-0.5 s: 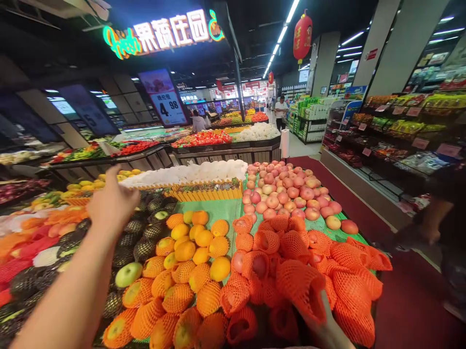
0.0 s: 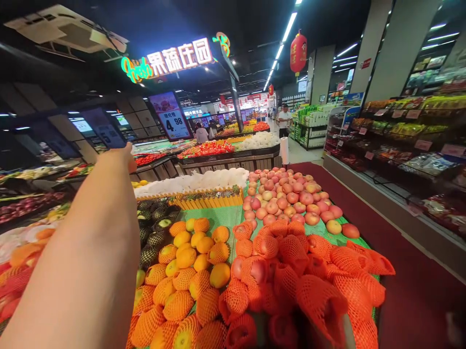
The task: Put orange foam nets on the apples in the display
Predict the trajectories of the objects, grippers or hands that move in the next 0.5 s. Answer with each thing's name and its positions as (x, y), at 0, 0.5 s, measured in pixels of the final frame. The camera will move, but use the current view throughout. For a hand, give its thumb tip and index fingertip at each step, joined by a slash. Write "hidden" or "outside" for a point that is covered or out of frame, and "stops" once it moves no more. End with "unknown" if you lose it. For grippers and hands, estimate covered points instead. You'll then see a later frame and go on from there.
left hand: (140, 159)/(118, 153) (162, 146)/(121, 144)

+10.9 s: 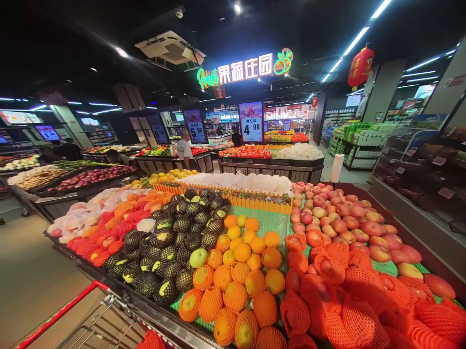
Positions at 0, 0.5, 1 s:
apple in orange foam net: hidden (312, 314) (328, 311)

